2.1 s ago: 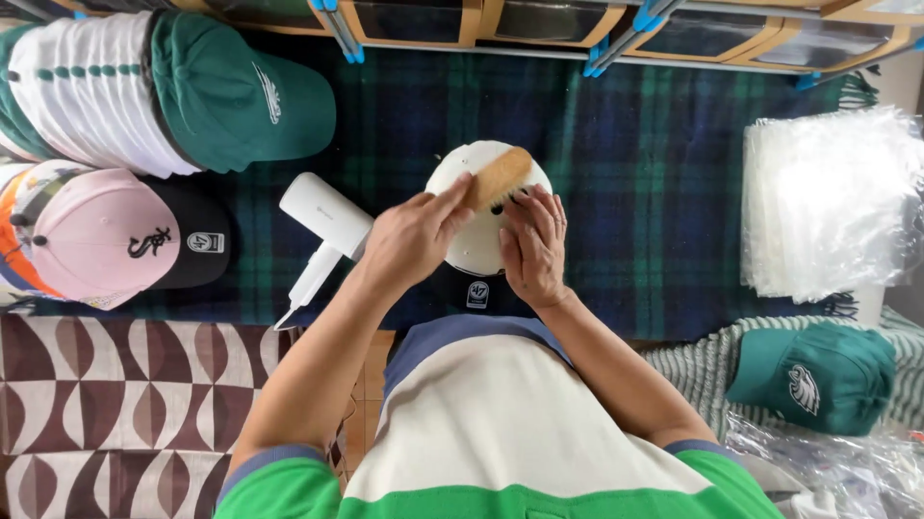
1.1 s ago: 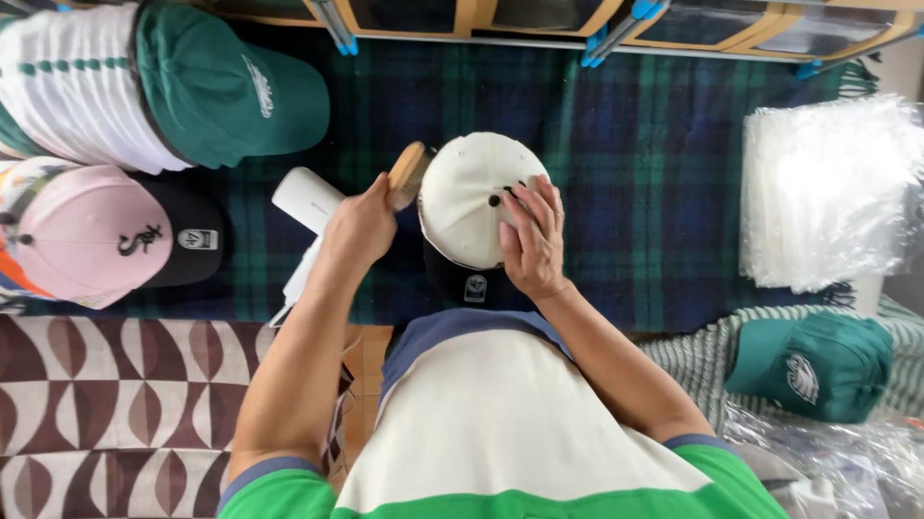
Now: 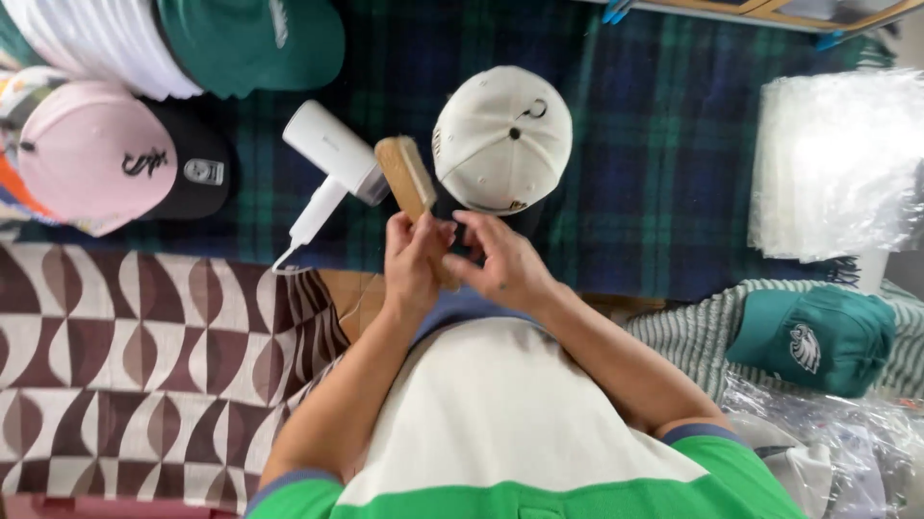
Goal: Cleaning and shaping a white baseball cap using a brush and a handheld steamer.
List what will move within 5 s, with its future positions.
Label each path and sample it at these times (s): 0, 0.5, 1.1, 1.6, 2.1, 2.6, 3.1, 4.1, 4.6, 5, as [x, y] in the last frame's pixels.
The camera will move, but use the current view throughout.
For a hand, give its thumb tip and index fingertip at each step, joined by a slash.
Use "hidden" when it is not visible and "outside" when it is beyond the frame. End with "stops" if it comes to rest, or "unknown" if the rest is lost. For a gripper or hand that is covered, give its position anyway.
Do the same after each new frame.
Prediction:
wooden bristle brush: [414, 195] [492, 180] [444, 238] [595, 239] [592, 228] [566, 231] [506, 214] [588, 158] [550, 152] [566, 106]
left hand: [425, 217]/[422, 213] [441, 216]/[430, 204] [399, 208]/[434, 219] [436, 216]/[445, 222] [437, 216]/[444, 221] [438, 217]/[445, 224] [439, 218]/[447, 224] [494, 109]/[485, 74] [445, 89]/[455, 95] [494, 136]/[469, 94]
right hand: [442, 259]/[455, 216] [502, 215]/[515, 203] [469, 257]/[481, 253] [599, 264]/[608, 253] [604, 249]/[611, 241] [578, 252]/[586, 247] [521, 239]/[531, 226] [595, 183]/[577, 194] [559, 190]/[560, 172] [584, 150]/[594, 115]

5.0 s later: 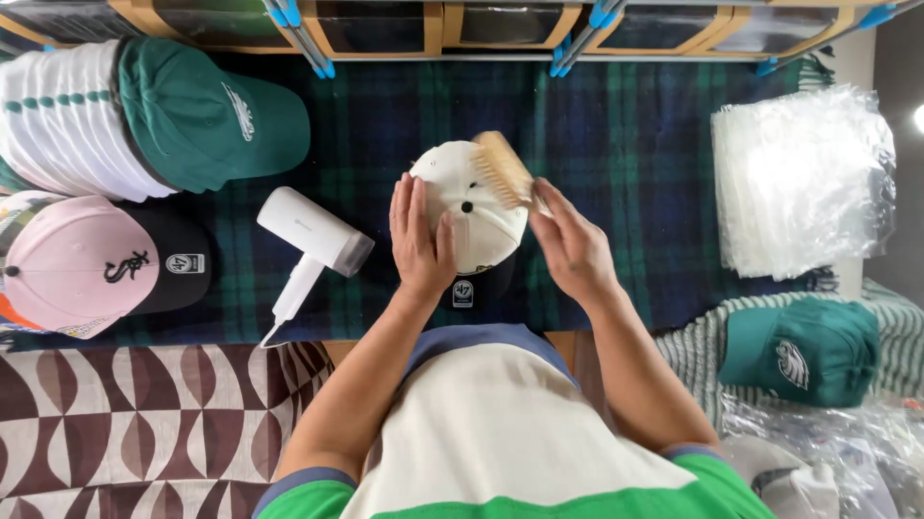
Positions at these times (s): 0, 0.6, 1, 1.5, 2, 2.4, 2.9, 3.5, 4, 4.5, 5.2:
wooden bristle brush: [511, 179] [531, 184] [533, 212] [499, 179] [549, 223] [538, 169] [420, 138] [439, 138] [418, 132] [384, 204] [387, 165]
left hand: [447, 214]/[417, 181] [441, 206]/[413, 169] [443, 206]/[414, 168] [447, 206]/[416, 166] [446, 203]/[414, 164] [445, 203]/[412, 166] [420, 175]/[403, 140] [422, 155]/[415, 151] [405, 163]/[400, 127] [377, 229]/[371, 213] [374, 191]/[371, 165]
right hand: [533, 217]/[537, 185] [550, 201]/[543, 189] [551, 250]/[551, 225] [523, 209]/[517, 192] [561, 243]/[555, 233] [556, 192]/[558, 180] [462, 228]/[457, 208] [462, 232]/[456, 215] [467, 221]/[468, 211] [473, 219]/[478, 196] [474, 219]/[486, 192]

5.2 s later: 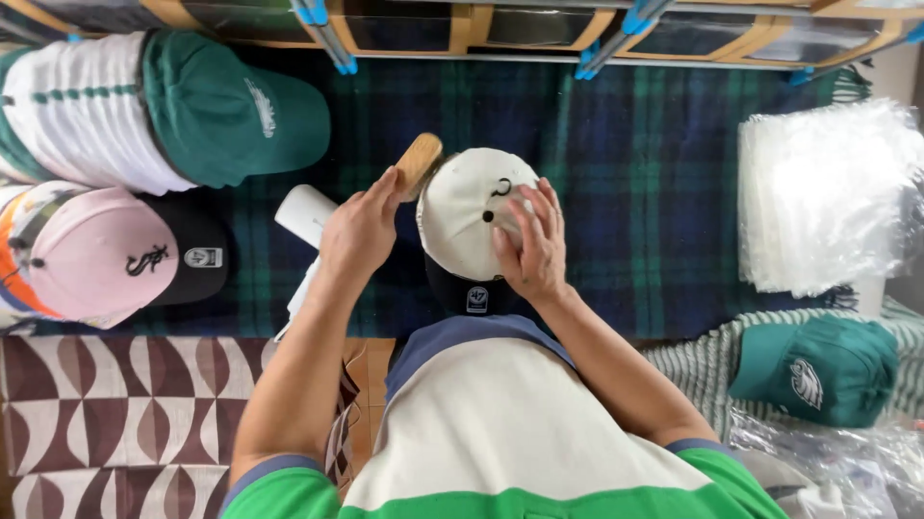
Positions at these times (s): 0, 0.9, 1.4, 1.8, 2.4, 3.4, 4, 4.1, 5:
wooden bristle brush: [410, 173] [400, 251] [434, 255] [439, 252] [544, 300] [608, 248] stops
white handheld steamer: [308, 219] [308, 219] [308, 219] [308, 219] [308, 219] [308, 219] [308, 219] [328, 233] [362, 171]
left hand: [395, 195]/[392, 167] [396, 269]/[386, 252] [424, 287]/[415, 265] [400, 275]/[430, 270] [430, 270]/[434, 265] [433, 190]/[425, 162] [395, 193]/[392, 170] [335, 258]/[320, 232] [349, 233]/[335, 231]
right hand: [495, 228]/[508, 201] [510, 227]/[512, 205] [465, 291]/[466, 257] [474, 282]/[465, 239] [553, 321]/[566, 319] [547, 200]/[551, 167] [538, 164]/[527, 153] [542, 171]/[543, 151] [488, 229]/[487, 217]

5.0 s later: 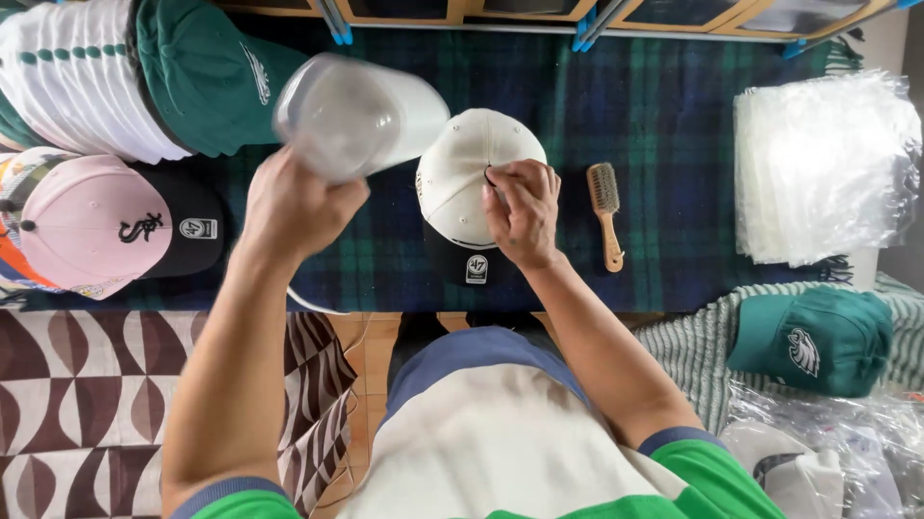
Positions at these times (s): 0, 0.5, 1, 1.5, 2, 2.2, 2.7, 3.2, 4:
white handheld steamer: [361, 118] [533, 87] [520, 90] [498, 86] [502, 89] [534, 89] [467, 35] [479, 32] [365, 96]
left hand: [349, 181]/[334, 180] [483, 138]/[481, 101] [467, 121]/[469, 89] [448, 119]/[447, 93] [456, 123]/[442, 104] [486, 129]/[467, 97] [451, 84]/[423, 72] [452, 66]/[433, 60] [361, 145]/[342, 140]
right hand: [489, 185]/[487, 173] [487, 195]/[483, 179] [488, 191]/[479, 177] [487, 193]/[479, 178] [486, 194]/[479, 179] [485, 199]/[481, 179] [488, 195]/[480, 179] [490, 188]/[479, 182] [492, 172]/[504, 142]

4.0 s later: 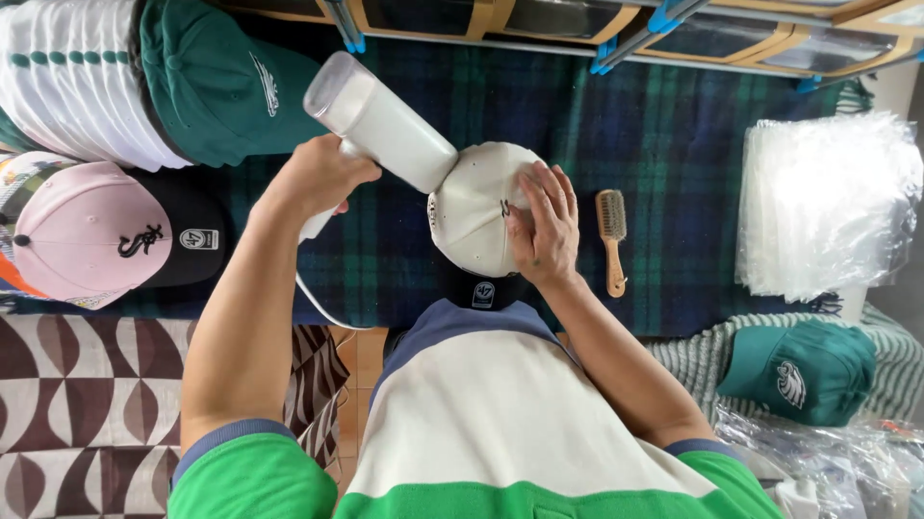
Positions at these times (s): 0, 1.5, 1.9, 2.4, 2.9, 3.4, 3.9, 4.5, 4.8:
white handheld steamer: [383, 125] [445, 183] [453, 174] [453, 162] [367, 225] [369, 228] [369, 212] [499, 143] [489, 144]
left hand: [376, 175]/[354, 165] [444, 234]/[405, 214] [441, 228]/[402, 206] [431, 219]/[399, 192] [378, 261]/[372, 263] [385, 259]/[381, 262] [375, 247]/[363, 232] [454, 195]/[435, 167] [444, 195]/[428, 169]
right hand: [507, 209]/[521, 180] [517, 206]/[521, 177] [521, 206]/[522, 177] [521, 203]/[526, 173] [524, 206]/[528, 174] [522, 206]/[527, 172] [523, 206]/[527, 175] [522, 208]/[540, 176] [520, 210]/[541, 176]

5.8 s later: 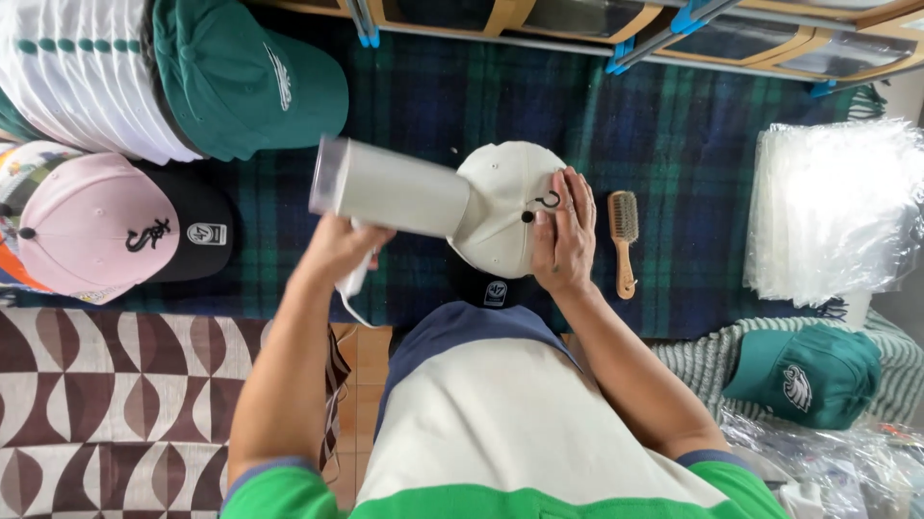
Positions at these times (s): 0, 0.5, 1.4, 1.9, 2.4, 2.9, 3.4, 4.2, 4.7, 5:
white handheld steamer: [390, 189] [380, 193] [676, 192] [622, 148] [566, 94] [608, 99] [634, 176] [624, 208] [636, 222] [626, 201]
left hand: [388, 228]/[382, 217] [378, 225]/[369, 230] [500, 206]/[462, 163] [501, 138]/[512, 142] [487, 142]/[504, 149] [501, 188]/[490, 154] [491, 191]/[485, 157] stops
right hand: [542, 210]/[559, 176] [545, 211]/[561, 178] [660, 247]/[675, 244] [623, 208]/[638, 182] [592, 144]/[595, 112] [638, 114]/[631, 141] [633, 228]/[649, 223] [616, 262]/[642, 233] [630, 275]/[648, 264] [625, 253]/[646, 241]

